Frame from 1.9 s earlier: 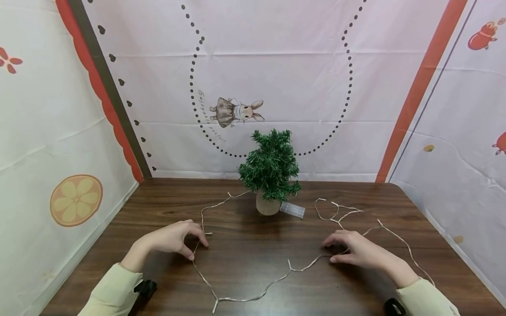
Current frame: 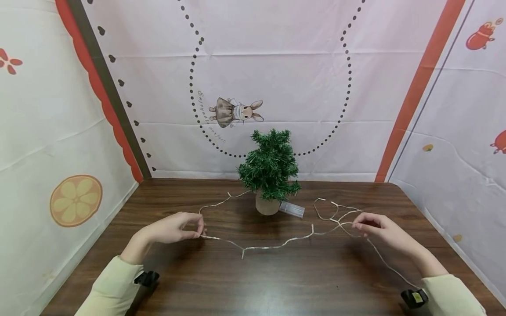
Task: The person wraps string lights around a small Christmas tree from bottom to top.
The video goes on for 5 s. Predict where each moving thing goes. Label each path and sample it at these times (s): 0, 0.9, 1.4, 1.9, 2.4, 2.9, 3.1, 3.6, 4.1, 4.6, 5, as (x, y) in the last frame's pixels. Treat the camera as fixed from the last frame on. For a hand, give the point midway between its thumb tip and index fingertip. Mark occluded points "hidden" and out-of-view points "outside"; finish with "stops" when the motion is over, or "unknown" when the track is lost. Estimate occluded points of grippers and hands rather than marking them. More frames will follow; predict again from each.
white string lights: (286, 242) (304, 217) (334, 209) (334, 203) (337, 210) (334, 203) (334, 202) (336, 222) (335, 204) (336, 207) (337, 214)
left hand: (195, 236) (201, 218) (202, 211) (203, 176) (200, 179) (203, 157) (206, 154) (207, 170) (213, 156) (235, 153) (245, 168)
right hand: (354, 227) (396, 201) (427, 198) (442, 198) (446, 204) (434, 195) (442, 201) (452, 211) (452, 192) (453, 173) (453, 163)

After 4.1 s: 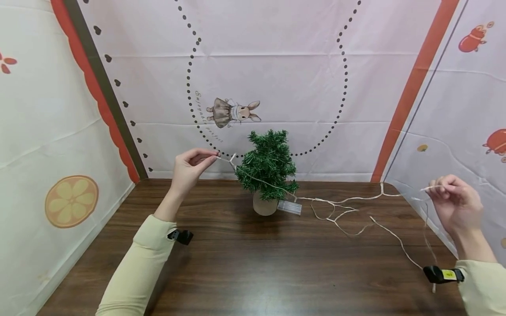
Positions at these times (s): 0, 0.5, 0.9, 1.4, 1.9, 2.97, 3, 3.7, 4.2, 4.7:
white string lights: (332, 204) (333, 206) (334, 214) (334, 217) (332, 217) (334, 221) stops
left hand: (210, 156) (233, 153) (243, 168) (245, 176) (243, 175) (282, 179) (286, 179) (357, 188) (376, 187) (370, 185)
right hand: (445, 191) (447, 173) (446, 163) (430, 163) (427, 158) (428, 148) (428, 148) (421, 146) (415, 148) (407, 147)

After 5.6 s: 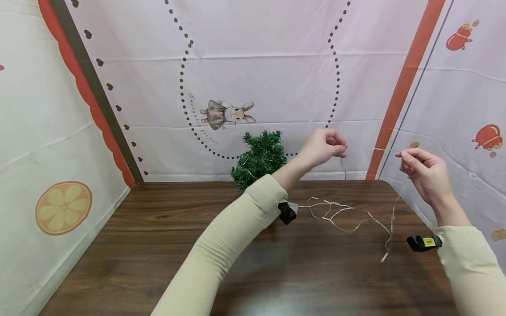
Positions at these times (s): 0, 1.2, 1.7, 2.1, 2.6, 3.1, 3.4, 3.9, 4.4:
white string lights: (329, 219) (328, 218) (308, 121) (307, 125) (304, 123) (305, 129) (296, 124) (291, 124) (278, 143)
left hand: (344, 148) (289, 114) (269, 110) (251, 111) (231, 109) (221, 122) (218, 126) (212, 125) (210, 140)
right hand: (401, 156) (385, 159) (380, 153) (367, 147) (354, 139) (346, 132) (345, 126) (341, 124) (341, 131)

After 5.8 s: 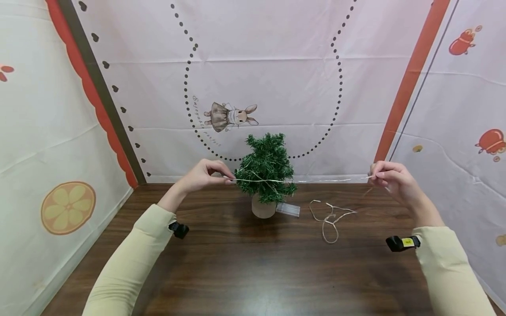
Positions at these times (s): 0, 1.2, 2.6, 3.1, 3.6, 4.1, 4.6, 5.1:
white string lights: (300, 182) (321, 186) (331, 187) (331, 185) (342, 138) (331, 134) (317, 125) (311, 125)
left hand: (227, 181) (242, 180) (348, 171) (354, 166) (333, 140) (312, 127) (296, 120) (279, 119)
right hand: (374, 178) (408, 172) (387, 155) (379, 159) (389, 164) (393, 167) (387, 158) (368, 148)

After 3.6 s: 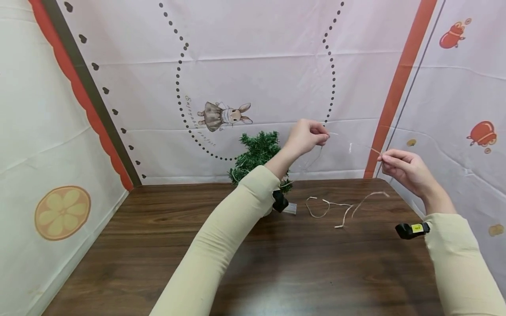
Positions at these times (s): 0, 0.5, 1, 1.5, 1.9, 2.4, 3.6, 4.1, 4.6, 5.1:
white string lights: (336, 134) (324, 131) (310, 123) (304, 122) (298, 125) (299, 127) (295, 124) (286, 123) (282, 124) (278, 145)
left hand: (327, 136) (305, 125) (290, 118) (273, 117) (261, 120) (248, 124) (245, 121) (233, 121) (229, 128) (222, 143)
right hand: (382, 159) (387, 162) (380, 154) (362, 144) (348, 139) (345, 137) (332, 125) (329, 126) (325, 125) (324, 141)

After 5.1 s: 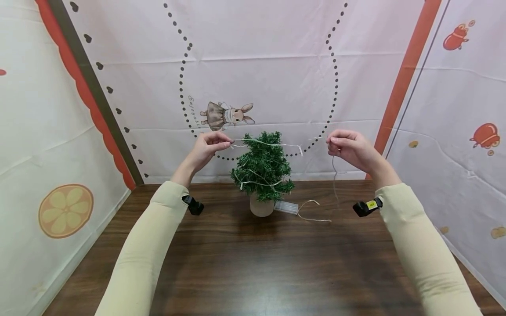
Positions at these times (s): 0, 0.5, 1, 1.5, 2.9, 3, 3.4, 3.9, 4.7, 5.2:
white string lights: (281, 145) (283, 161) (284, 171) (294, 169) (308, 173) (308, 174) (325, 171) (326, 170) (322, 131) (319, 133)
left hand: (225, 143) (221, 155) (223, 168) (234, 169) (288, 138) (298, 139) (330, 153) (341, 156) (305, 129) (289, 124)
right hand: (327, 142) (326, 159) (331, 169) (347, 169) (356, 156) (356, 156) (352, 155) (350, 155) (362, 156) (378, 159)

